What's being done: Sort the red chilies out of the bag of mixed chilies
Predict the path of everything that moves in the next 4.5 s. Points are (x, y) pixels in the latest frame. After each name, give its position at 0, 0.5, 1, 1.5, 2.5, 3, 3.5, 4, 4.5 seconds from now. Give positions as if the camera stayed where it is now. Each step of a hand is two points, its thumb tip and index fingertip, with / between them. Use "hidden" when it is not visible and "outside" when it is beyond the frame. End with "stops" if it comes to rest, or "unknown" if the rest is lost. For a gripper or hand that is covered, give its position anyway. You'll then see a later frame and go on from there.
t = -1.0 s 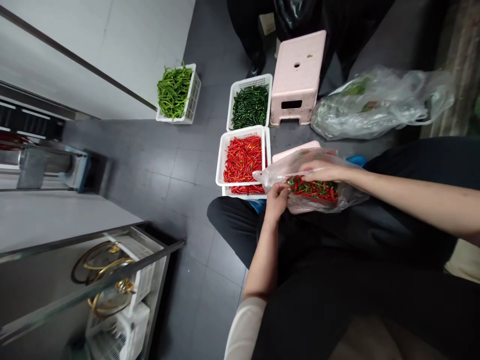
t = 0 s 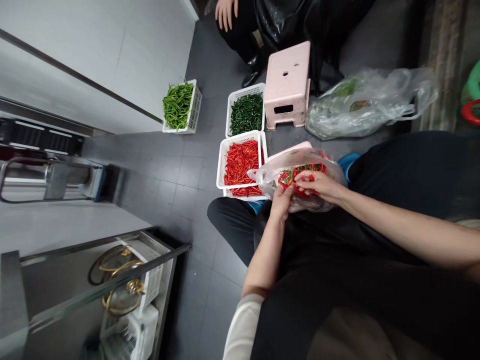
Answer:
handful of red chilies: hidden hidden hidden hidden hidden hidden hidden (315, 185) (306, 183)
left hand: (296, 184)/(297, 183) (301, 188)/(302, 190) (294, 179)/(299, 184) (295, 178)/(298, 179) (270, 173)/(275, 171) (229, 163)/(217, 156) (291, 188)/(292, 175) (295, 187)/(297, 190) (297, 189)/(300, 194)
right hand: (295, 185)/(296, 182) (294, 180)/(304, 184) (299, 171)/(310, 177) (291, 189)/(294, 189) (297, 185)/(307, 184) unknown

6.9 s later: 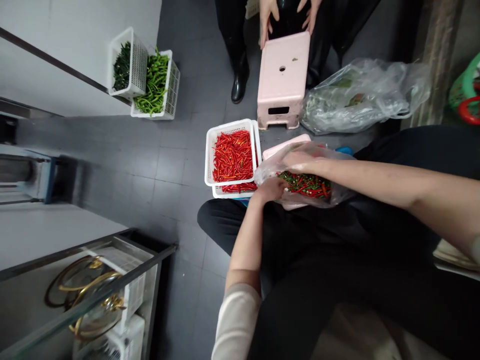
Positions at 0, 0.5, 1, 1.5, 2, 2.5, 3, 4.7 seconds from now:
handful of red chilies: hidden hidden (309, 184) (311, 183) (308, 181) (307, 178) (316, 178) (293, 174)

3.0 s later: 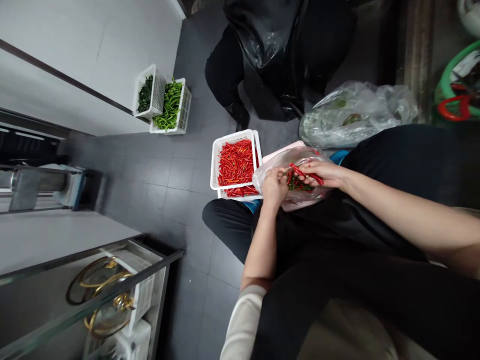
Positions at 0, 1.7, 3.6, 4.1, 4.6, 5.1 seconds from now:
clear plastic bag of mixed chilies: (295, 179) (288, 180) (289, 171) stops
handful of red chilies: (306, 176) (287, 175) hidden hidden hidden (301, 178)
left hand: (285, 178)/(288, 172) (272, 191)/(274, 186) (289, 190)/(291, 178) (300, 191)/(299, 187) (298, 195)/(297, 188) (300, 186)/(302, 189)
right hand: (296, 171)/(296, 177) (286, 181)/(293, 179) (308, 186)/(302, 185) (304, 188)/(306, 189) (295, 179)/(301, 177) (296, 173)/(295, 175)

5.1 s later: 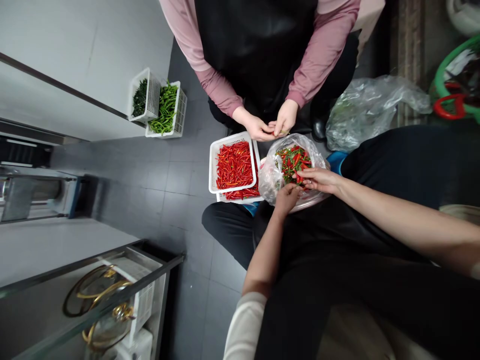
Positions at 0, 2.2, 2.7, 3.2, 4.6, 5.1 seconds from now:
handful of red chilies: (301, 179) (315, 178) (308, 173) hidden (305, 173) (312, 176)
left hand: (300, 188)/(302, 190) (275, 190)/(283, 183) (282, 188)/(278, 177) (303, 198)/(294, 185) unknown
right hand: (296, 175)/(295, 176) (314, 188)/(312, 185) (305, 179)/(303, 180) (304, 188)/(298, 185) (297, 181)/(302, 182) (304, 169)/(309, 173)

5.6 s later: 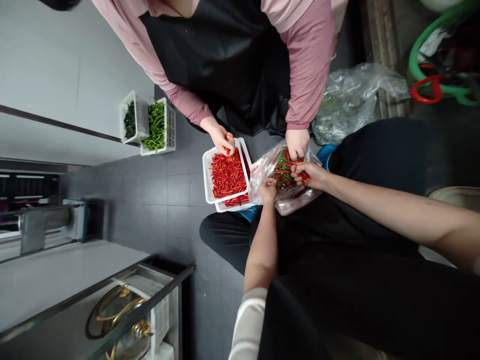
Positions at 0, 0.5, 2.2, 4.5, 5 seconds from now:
handful of red chilies: (301, 175) (290, 177) (305, 156) hidden hidden
right hand: (293, 173)/(295, 170) (281, 182)/(288, 187) (297, 151)/(295, 153) unknown

